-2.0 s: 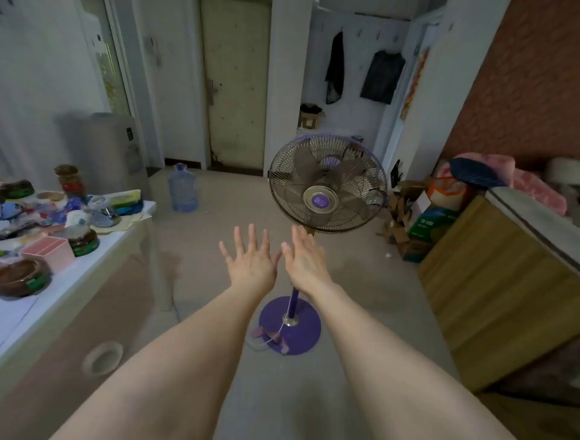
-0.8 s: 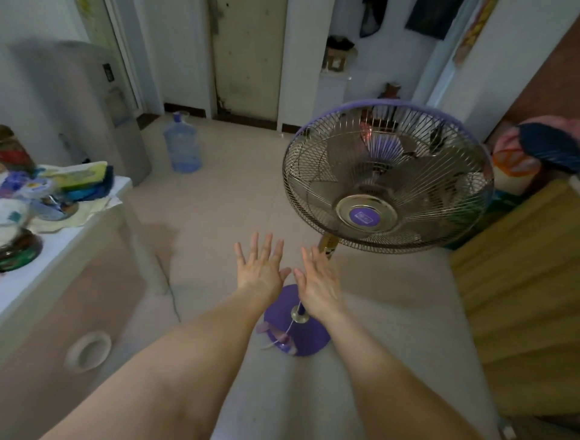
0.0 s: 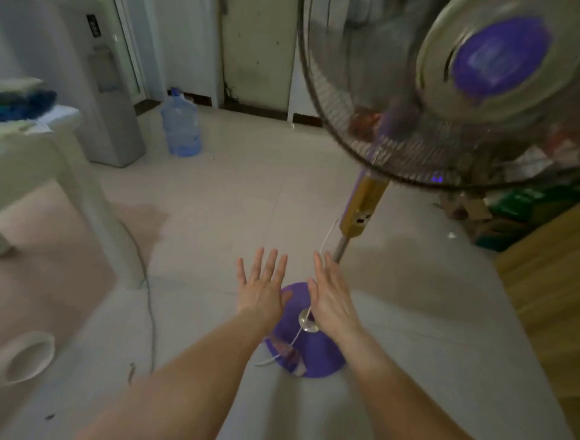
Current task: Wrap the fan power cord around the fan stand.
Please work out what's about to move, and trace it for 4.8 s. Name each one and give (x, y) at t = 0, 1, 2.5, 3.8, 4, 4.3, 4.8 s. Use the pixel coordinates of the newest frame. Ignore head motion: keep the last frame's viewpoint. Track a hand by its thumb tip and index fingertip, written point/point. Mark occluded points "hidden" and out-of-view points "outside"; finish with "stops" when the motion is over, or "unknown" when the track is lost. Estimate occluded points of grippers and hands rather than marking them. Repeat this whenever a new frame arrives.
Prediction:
white power cord: (295, 339) (295, 339) (281, 302) (283, 338) (280, 347) (292, 321) (284, 324)
left hand: (291, 285)/(283, 251) (280, 350)/(277, 327) (281, 299)/(288, 295) (278, 298)/(277, 299) (284, 312)/(288, 303) (275, 312)/(282, 294) (274, 307)/(282, 295)
right hand: (311, 277)/(318, 250) (284, 357)/(285, 333) (270, 334)/(263, 336) (278, 323)/(269, 324) (270, 341)/(264, 340) (289, 323)/(289, 319) (278, 316)/(281, 313)

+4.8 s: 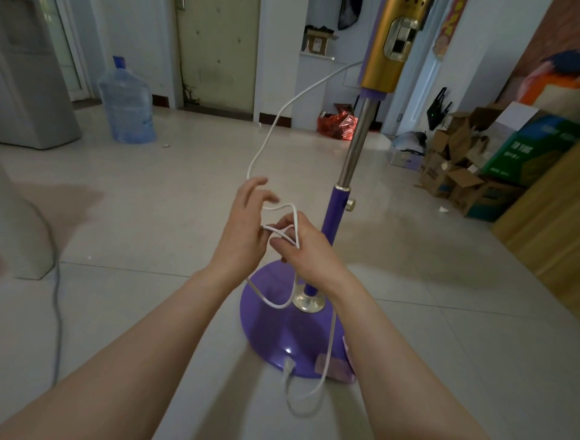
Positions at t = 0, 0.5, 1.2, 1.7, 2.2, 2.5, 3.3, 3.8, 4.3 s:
white power cord: (285, 240) (283, 241) (298, 199) (310, 195) (307, 197) (300, 185) (338, 182) (322, 214) (315, 214)
left hand: (262, 227)/(276, 200) (287, 233)/(277, 234) (273, 162)/(272, 177) (292, 195)/(296, 201) (311, 217)/(336, 217) (300, 206)/(315, 209) (313, 237)/(313, 295) (268, 218)/(276, 211) (307, 195)/(315, 203)
right hand: (271, 234)/(276, 230) (285, 224)/(289, 235) (315, 185)/(315, 201) (337, 162)/(334, 164) (353, 145)/(353, 156) (356, 149)/(329, 162) (330, 190)/(325, 199) (328, 209)/(318, 228) (311, 232)/(311, 250)

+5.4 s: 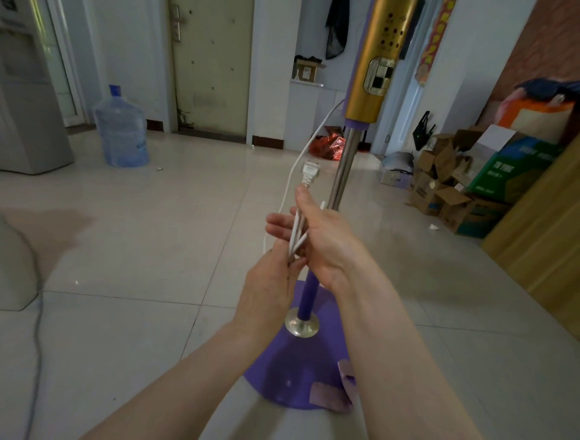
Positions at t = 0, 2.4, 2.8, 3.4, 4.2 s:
white power cord: (296, 236) (233, 253) (255, 262) (259, 264) (288, 224)
right hand: (301, 187)/(285, 212) (217, 270)/(238, 247) (243, 280)/(250, 253) (250, 294)/(249, 226) (311, 227)/(302, 232)

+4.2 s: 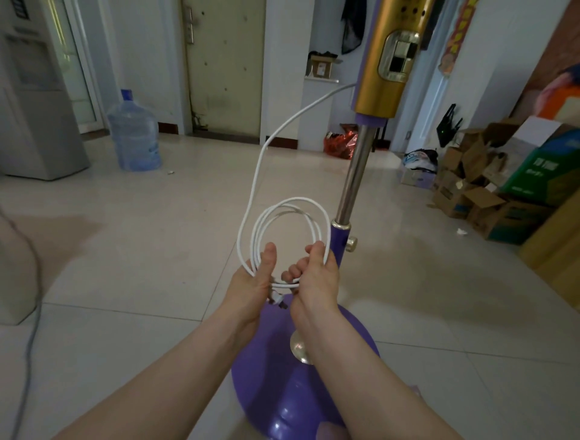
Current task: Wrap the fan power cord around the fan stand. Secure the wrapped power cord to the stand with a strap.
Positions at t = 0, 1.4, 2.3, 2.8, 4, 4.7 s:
white power cord: (286, 243) (289, 247) (333, 286) (337, 287) (285, 255) (283, 204)
pink fabric strap: (333, 431) (333, 431) (333, 431) (369, 411) (312, 316) (296, 306)
left hand: (268, 241)/(279, 263) (265, 185)/(287, 208) (322, 217)/(339, 250) (326, 218)/(342, 251) (260, 180)/(287, 211) (237, 152)/(261, 169)
right hand: (315, 245)/(304, 252) (345, 254)/(314, 267) (345, 380)/(338, 382) (352, 400)/(343, 396) (323, 219)/(291, 260) (304, 275)/(303, 281)

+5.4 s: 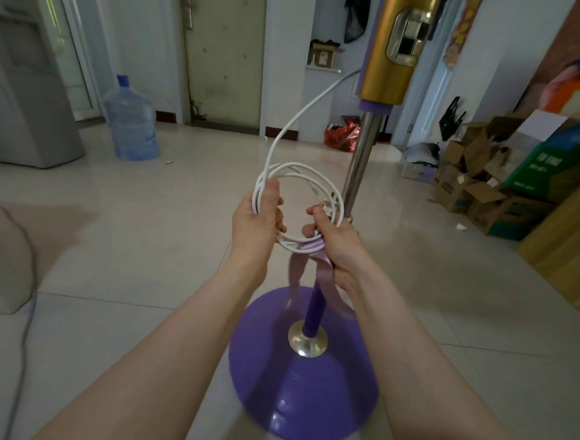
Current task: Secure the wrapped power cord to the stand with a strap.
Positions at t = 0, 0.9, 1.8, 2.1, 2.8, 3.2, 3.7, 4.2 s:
white power cord: (299, 205) (299, 221) (301, 145) (302, 149) (309, 136) (311, 139) (305, 141) (304, 143)
pink fabric strap: (314, 257) (311, 236) (330, 124) (325, 121) (322, 81) (297, 100) (282, 82) (300, 92)
left hand: (270, 177)/(283, 201) (245, 171)/(296, 193) (274, 106)/(285, 116) (275, 105)/(282, 102) (288, 118)/(297, 100) (293, 139)/(300, 102) (308, 141)/(305, 99) (304, 124)/(321, 110)
right hand: (315, 209)/(306, 214) (323, 210)/(317, 214) (331, 104)/(319, 139) (326, 159)/(335, 175) (324, 134)/(335, 111) (308, 130)/(303, 123) (290, 124)/(284, 133) (305, 135)/(308, 140)

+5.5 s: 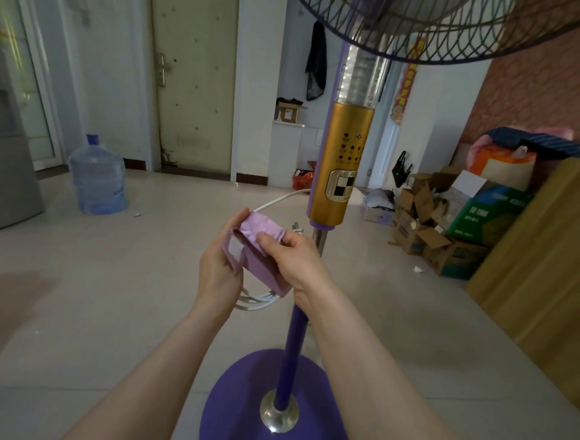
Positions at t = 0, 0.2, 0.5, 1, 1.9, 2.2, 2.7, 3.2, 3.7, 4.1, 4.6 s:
white power cord: (263, 277) (268, 260) (277, 259) (279, 277) (272, 275) (277, 276) (277, 280) (285, 266) (278, 250) (287, 243) (269, 259)
pink fabric strap: (259, 247) (256, 240) (258, 246) (267, 263) (276, 261) (280, 262) (287, 263) (283, 259) (280, 251) (291, 267) (281, 247)
left hand: (250, 246)/(247, 212) (247, 233)/(246, 213) (231, 236)/(245, 226) (228, 248)/(233, 237) (245, 255)/(231, 246) (256, 254)/(269, 260) (255, 256)/(267, 257) (297, 311)/(269, 245) (272, 285)/(249, 238) (286, 268)/(280, 268) (274, 267)/(294, 267)
right hand: (258, 226)/(262, 232) (267, 234)/(263, 249) (274, 257)/(271, 273) (292, 281)/(291, 268) (294, 277)/(290, 266) (299, 279)/(296, 266) (307, 271)/(301, 265) (296, 269)/(289, 266) (299, 266)/(291, 270) (303, 294)/(295, 297) (293, 259)/(289, 264)

